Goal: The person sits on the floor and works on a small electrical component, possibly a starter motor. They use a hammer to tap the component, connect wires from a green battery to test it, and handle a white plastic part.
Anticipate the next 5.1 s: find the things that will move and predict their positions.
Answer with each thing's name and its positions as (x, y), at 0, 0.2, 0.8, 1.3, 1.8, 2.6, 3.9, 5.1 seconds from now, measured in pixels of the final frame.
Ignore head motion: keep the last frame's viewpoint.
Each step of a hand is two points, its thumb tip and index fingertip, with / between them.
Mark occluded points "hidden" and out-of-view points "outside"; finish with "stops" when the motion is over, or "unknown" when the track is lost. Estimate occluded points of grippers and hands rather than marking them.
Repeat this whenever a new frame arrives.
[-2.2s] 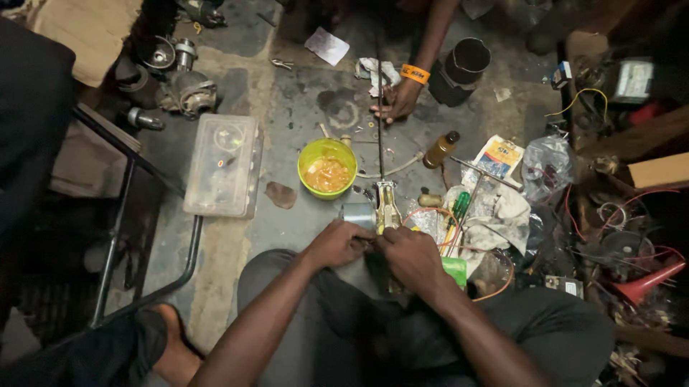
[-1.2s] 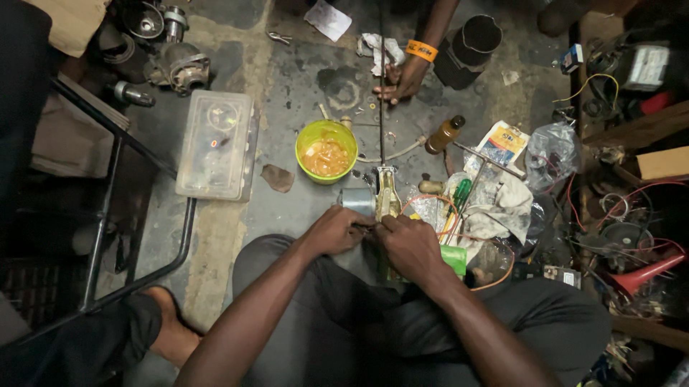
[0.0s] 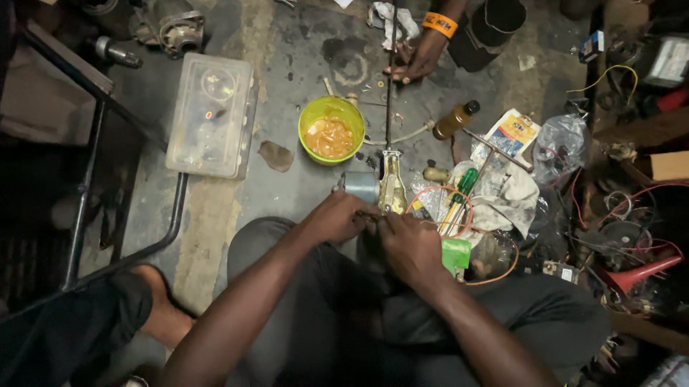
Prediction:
orange test wire: (452, 191) (452, 192) (455, 194) (456, 195) (455, 194) (457, 196) (547, 280) (454, 217)
left hand: (361, 221)/(384, 214) (360, 220)/(382, 213) (364, 220)/(382, 212) (363, 219)/(379, 212) (364, 219)/(379, 212) (363, 219)/(379, 212) (360, 213)/(363, 203) (362, 194)/(368, 173)
right hand: (383, 233)/(386, 229) (387, 233)/(385, 226) (381, 239)/(381, 227) (380, 234)/(381, 232) (381, 239)/(380, 226) (382, 241)/(382, 230) (684, 235)/outside (451, 179)/(456, 176)

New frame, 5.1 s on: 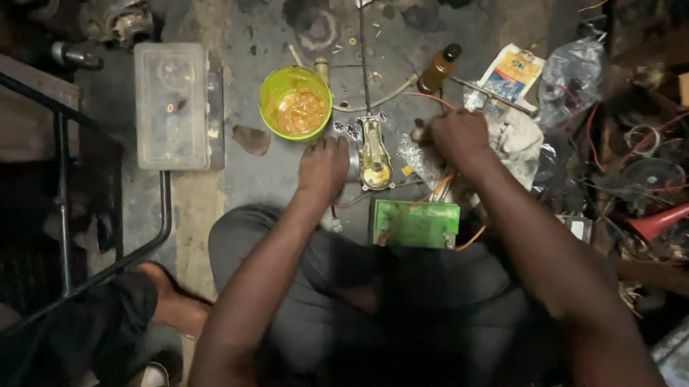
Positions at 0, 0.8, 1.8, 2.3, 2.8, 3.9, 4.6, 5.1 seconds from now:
green battery: (415, 224) (415, 224) (415, 224) (432, 229) (472, 224) (452, 212) stops
black cloth: hidden hidden (424, 294) (624, 340) (559, 289) hidden hidden hidden
orange test wire: (444, 177) (472, 155) stops
left hand: (340, 164)/(342, 142) (350, 177)/(354, 125) (443, 373)/(436, 312) (409, 257)/(395, 192) (444, 241)/(433, 191) (290, 302)/(286, 283) (324, 320)/(321, 299) (329, 330)/(318, 297)
right hand: (434, 137)/(441, 132) (348, 380)/(331, 372) (407, 292)/(426, 282) (631, 322)/(643, 313) (553, 274)/(578, 273) (326, 304)/(308, 296) (419, 88)/(411, 82) (392, 110)/(387, 106)

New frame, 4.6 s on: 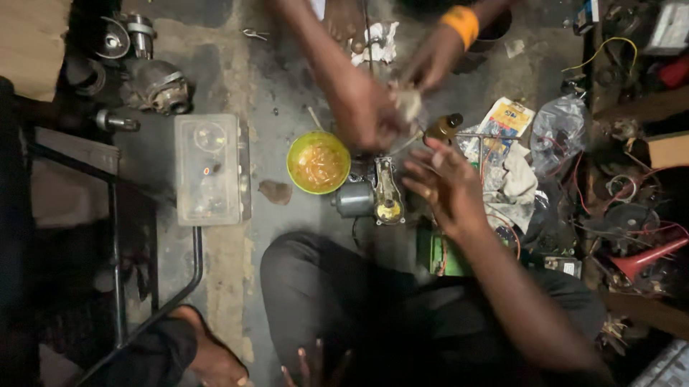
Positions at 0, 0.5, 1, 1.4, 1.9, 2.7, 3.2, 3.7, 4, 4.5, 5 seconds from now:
brown oil bottle: (441, 130) (441, 130) (441, 130) (441, 130) (441, 130) (433, 155) (409, 191) (410, 192) (408, 189) stops
silver-white gearbox cover: hidden (397, 144) (414, 208) (351, 288) (320, 305) (295, 292) stops
left hand: (344, 360)/(341, 340) (351, 370)/(339, 339) (348, 331)/(336, 290) (329, 273)/(354, 250) (284, 305)/(331, 255) (256, 283)/(298, 248) (269, 288)/(310, 253) (270, 289)/(312, 254) (270, 289)/(314, 254) (269, 287)/(312, 252) (266, 286)/(311, 252)
right hand: (438, 158)/(425, 148) (404, 165)/(399, 161) (441, 236)/(435, 219) (380, 316)/(378, 307) (448, 247)/(452, 225) (439, 166)/(431, 145) (422, 191)/(421, 185) stops

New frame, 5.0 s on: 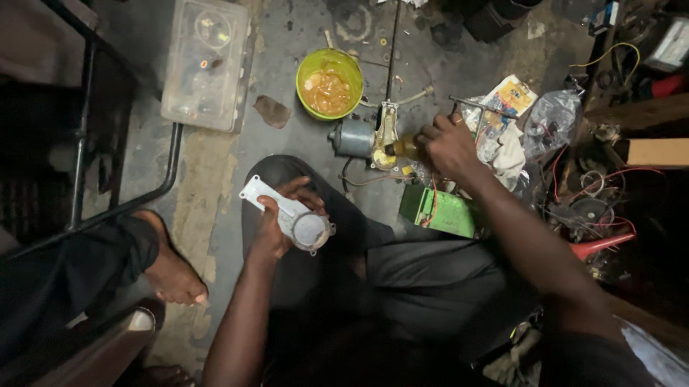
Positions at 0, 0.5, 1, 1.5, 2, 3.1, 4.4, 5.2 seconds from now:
brown oil bottle: (409, 146) (463, 102) (450, 82) (415, 72) (463, 50) (449, 63) stops
silver-white gearbox cover: (291, 216) (293, 214) (309, 172) (304, 115) (310, 112) (317, 109) (308, 115) (308, 116)
left hand: (259, 199)/(308, 180) (262, 198)/(308, 180) (308, 141)/(320, 141) (325, 104)/(312, 106) (333, 107)/(318, 104) (342, 108)/(327, 104) (327, 102)/(311, 101) (328, 104)/(312, 103)
right hand: (426, 151)/(424, 140) (461, 112)/(468, 92) (478, 88)/(492, 64) (434, 87)/(419, 48) (448, 58)/(457, 44) (376, 85)/(375, 80) (423, 168)/(393, 139) (425, 159)/(397, 145)

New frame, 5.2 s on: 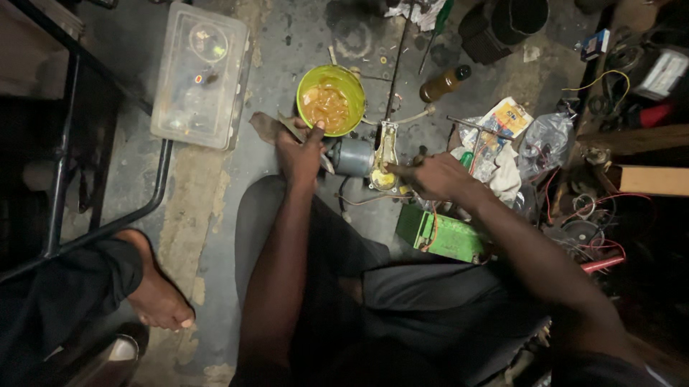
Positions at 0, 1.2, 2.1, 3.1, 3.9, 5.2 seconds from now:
right hand: (419, 182)/(390, 167) (410, 191)/(416, 191) (411, 184)/(387, 162) (409, 192)/(382, 167) (404, 184)/(380, 162) (413, 185)/(386, 169)

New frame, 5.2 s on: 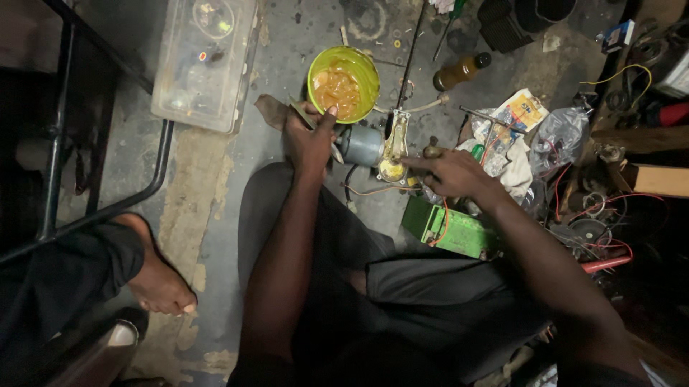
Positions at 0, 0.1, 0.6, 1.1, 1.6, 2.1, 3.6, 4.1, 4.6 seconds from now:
left hand: (335, 110)/(317, 109) (335, 111)/(318, 110) (334, 110)/(316, 108) (335, 111)/(317, 110) (334, 111)/(317, 110) (341, 115)/(322, 113) (345, 124)/(329, 113) (339, 115)/(324, 110) (331, 121)/(316, 109)
right hand: (429, 178)/(402, 160) (423, 178)/(401, 162) (421, 176)/(394, 155) (422, 176)/(394, 154) (423, 176)/(400, 150) (395, 148)/(364, 112) (393, 143)/(386, 106) (361, 158)/(354, 118) (345, 153)/(338, 112)

